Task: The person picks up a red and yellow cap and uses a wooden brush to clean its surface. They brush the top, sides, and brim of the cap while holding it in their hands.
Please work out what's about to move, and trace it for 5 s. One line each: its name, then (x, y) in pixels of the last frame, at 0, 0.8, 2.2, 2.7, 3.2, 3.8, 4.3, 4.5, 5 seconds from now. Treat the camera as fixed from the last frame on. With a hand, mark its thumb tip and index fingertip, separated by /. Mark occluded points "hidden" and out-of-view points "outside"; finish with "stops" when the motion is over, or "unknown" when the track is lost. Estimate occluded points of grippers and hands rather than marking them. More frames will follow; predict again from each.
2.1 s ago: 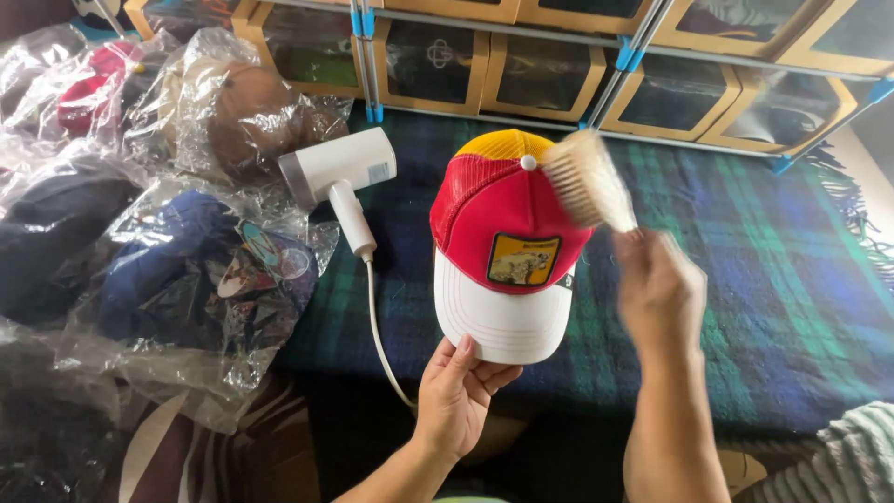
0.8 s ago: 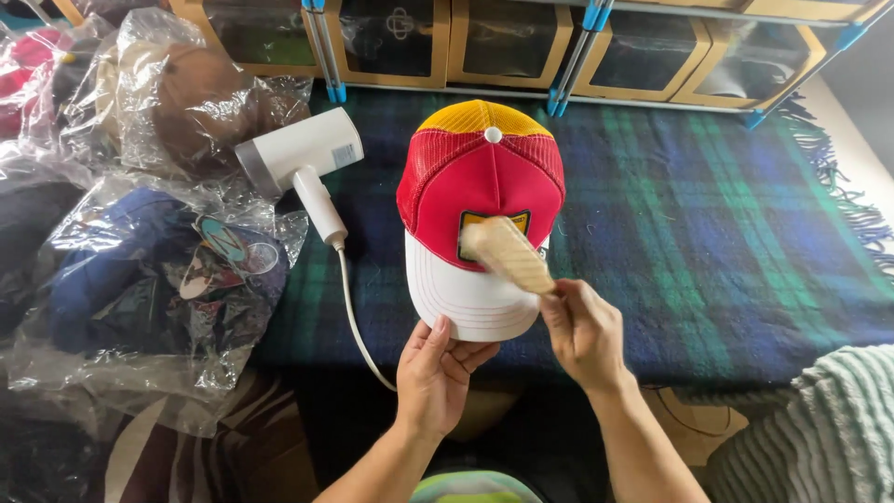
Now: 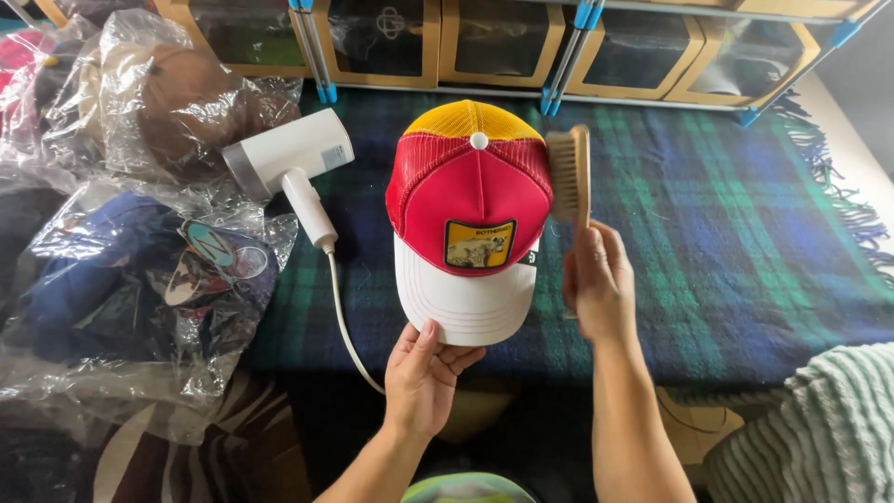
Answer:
wooden brush: (573, 179) (555, 168) (513, 119) (567, 189) outside (474, 94) (500, 90) (491, 85) (461, 68)
left hand: (431, 323)/(444, 304) (438, 111)/(445, 117) (450, 94)/(470, 90) (445, 90)/(466, 87) (524, 62)/(522, 66) (434, 98)/(446, 91) (471, 94)/(458, 107) (408, 118)/(389, 129) (423, 74)/(426, 70)
right hand: (597, 220)/(577, 221) (560, 178)/(556, 175) (571, 185)/(561, 161) (589, 231)/(575, 217) (534, 99)/(539, 71) (546, 141)/(537, 136) (544, 147)/(537, 152) (546, 140)/(537, 144) (546, 138)/(531, 123)

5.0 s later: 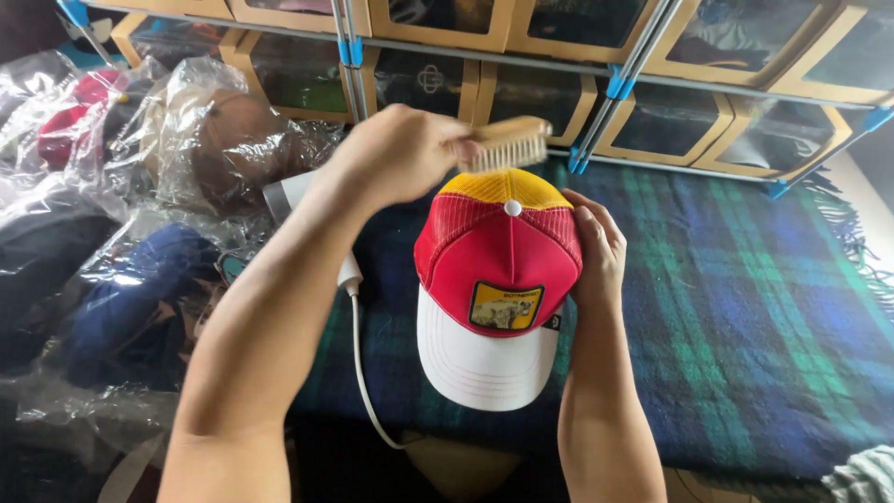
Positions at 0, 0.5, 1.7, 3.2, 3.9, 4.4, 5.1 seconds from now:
wooden brush: (506, 142) (459, 161) (397, 257) (437, 165) (441, 219) (411, 204) (414, 195)
left hand: (470, 147)/(472, 141) (447, 172)/(419, 193) (385, 286)/(388, 265) (414, 214)/(414, 196) (398, 267)/(398, 223) (391, 252)/(394, 227) (401, 257)/(403, 215)
right hand: (582, 210)/(567, 192) (585, 208)/(570, 200) (600, 211)/(580, 204) (585, 208)/(566, 202) (583, 214)/(564, 212) (586, 210)/(567, 206) (591, 215)/(571, 211)

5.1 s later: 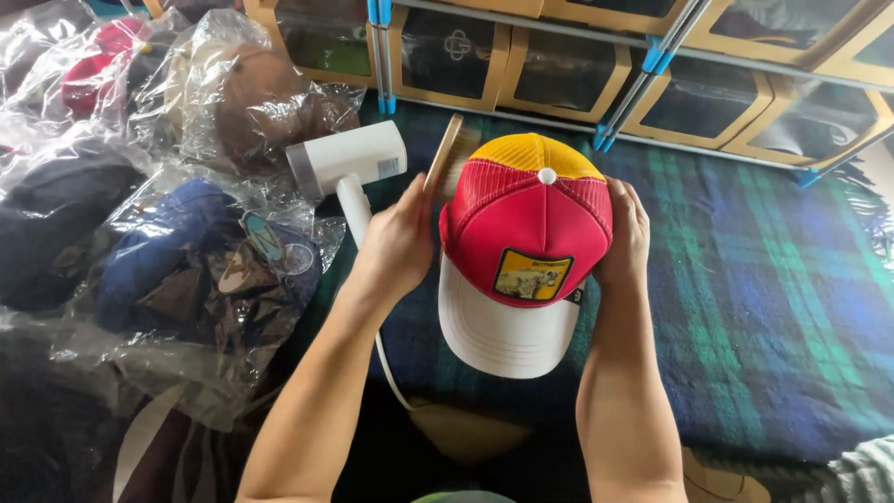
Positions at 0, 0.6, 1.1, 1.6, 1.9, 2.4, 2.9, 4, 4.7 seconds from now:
wooden brush: (447, 158) (508, 200) (427, 181) (544, 134) (488, 135) (496, 106) (703, 42) (590, 120) (643, 199)
left hand: (430, 220)/(434, 179) (444, 242)/(459, 197) (406, 231)/(408, 205) (470, 138)/(491, 125) (451, 134)/(452, 154) (463, 127)/(453, 143) (619, 168)/(631, 125) (546, 139)/(551, 113) (537, 123)/(544, 126)
right hand: (625, 189)/(603, 185) (630, 183)/(606, 181) (623, 180)/(600, 179) (623, 179)/(594, 181) (626, 176)/(602, 178) (616, 176)/(599, 182) (676, 123)/(694, 67) (646, 162)/(632, 156) (685, 242)/(680, 221)

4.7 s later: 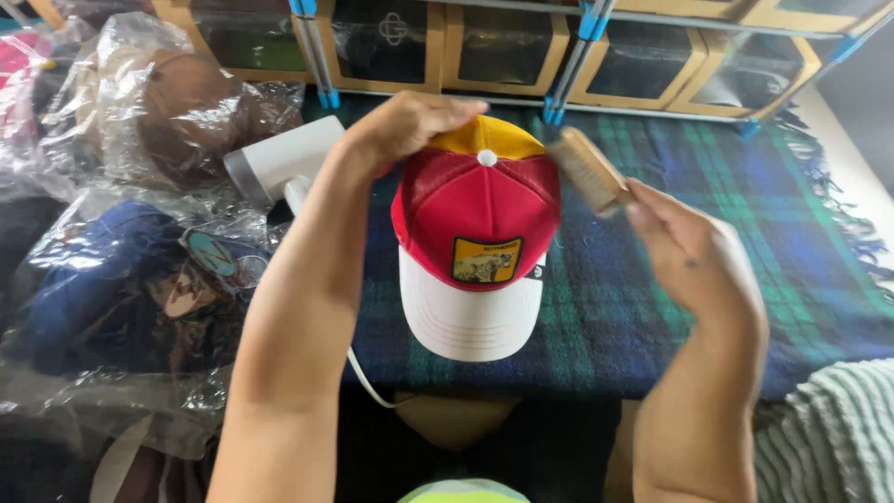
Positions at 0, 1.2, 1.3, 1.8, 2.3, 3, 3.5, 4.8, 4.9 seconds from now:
wooden brush: (590, 172) (483, 208) (571, 170) (535, 257) (595, 250) (565, 208) (510, 224) (463, 292) (406, 258)
left hand: (476, 106)/(487, 108) (486, 107)/(504, 112) (482, 112)/(500, 115) (482, 107)/(500, 112) (482, 108)/(500, 116) (480, 110)/(497, 117) (510, 287)/(503, 243) (422, 296)/(417, 265) (372, 268)/(364, 239)
right hand: (633, 210)/(628, 189) (551, 263)/(547, 238) (593, 238)/(594, 211) (577, 285)/(583, 265) (605, 295)/(616, 273) (572, 211)/(568, 244) (530, 300)/(559, 277) (539, 172)/(528, 164) (538, 170)/(527, 160)

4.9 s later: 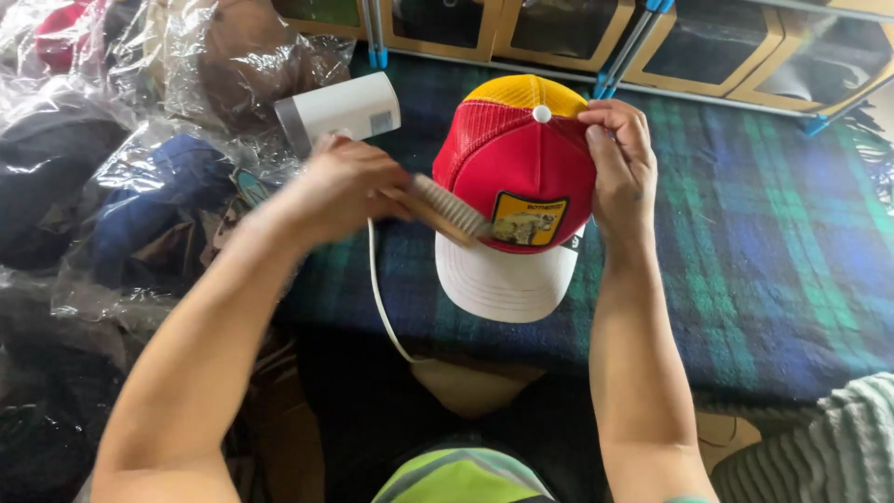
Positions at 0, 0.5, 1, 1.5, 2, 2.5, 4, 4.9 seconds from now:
wooden brush: (444, 211) (384, 150) (407, 145) (504, 306) (411, 206) (456, 301) (636, 160) (610, 114)
left hand: (409, 218)/(405, 187) (372, 178)/(354, 159) (396, 157)/(382, 176) (449, 294)/(433, 294) (393, 253)/(377, 257) (469, 333)/(469, 330) (473, 287)/(481, 272) (511, 56)/(533, 69)
right hand: (589, 130)/(579, 119) (594, 129)/(580, 118) (595, 132)/(582, 119) (600, 130)/(586, 119) (600, 126)/(584, 116) (484, 346)/(494, 303) (645, 208)/(636, 218) (625, 152)/(610, 155)

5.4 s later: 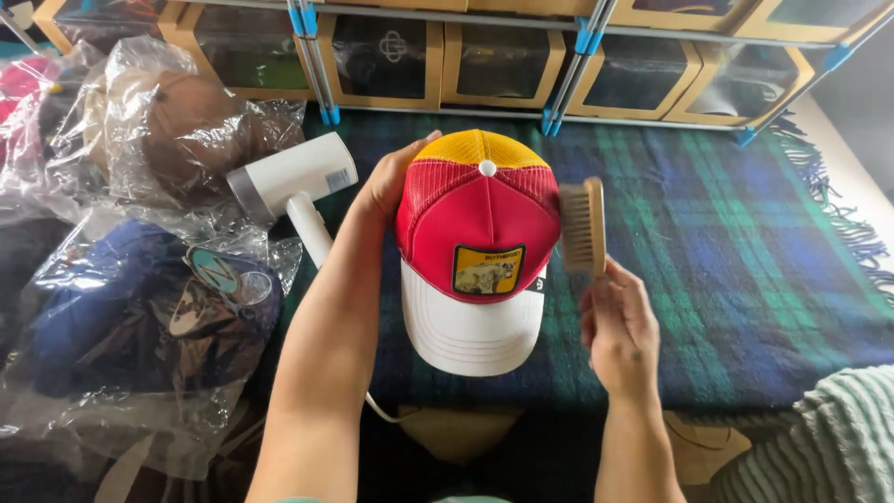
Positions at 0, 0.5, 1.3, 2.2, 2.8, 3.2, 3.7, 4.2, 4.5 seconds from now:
wooden brush: (587, 229) (599, 217) (573, 212) (482, 78) (556, 154) (419, 129) (378, 183) (349, 236) (626, 161)
left hand: (437, 129)/(446, 152) (436, 137)/(446, 153) (437, 134)/(445, 155) (453, 129)/(449, 80) (544, 134)/(514, 149) (404, 143)/(385, 165) (366, 220)/(363, 194) (349, 296)/(382, 281) (460, 290)/(450, 247)
right hand: (597, 278)/(591, 261) (599, 260)/(585, 259) (592, 253)/(577, 250) (505, 216)/(497, 197) (515, 220)/(502, 203) (510, 221)/(504, 196) (510, 223)/(506, 198) (457, 333)/(476, 288) (573, 263)/(592, 227)

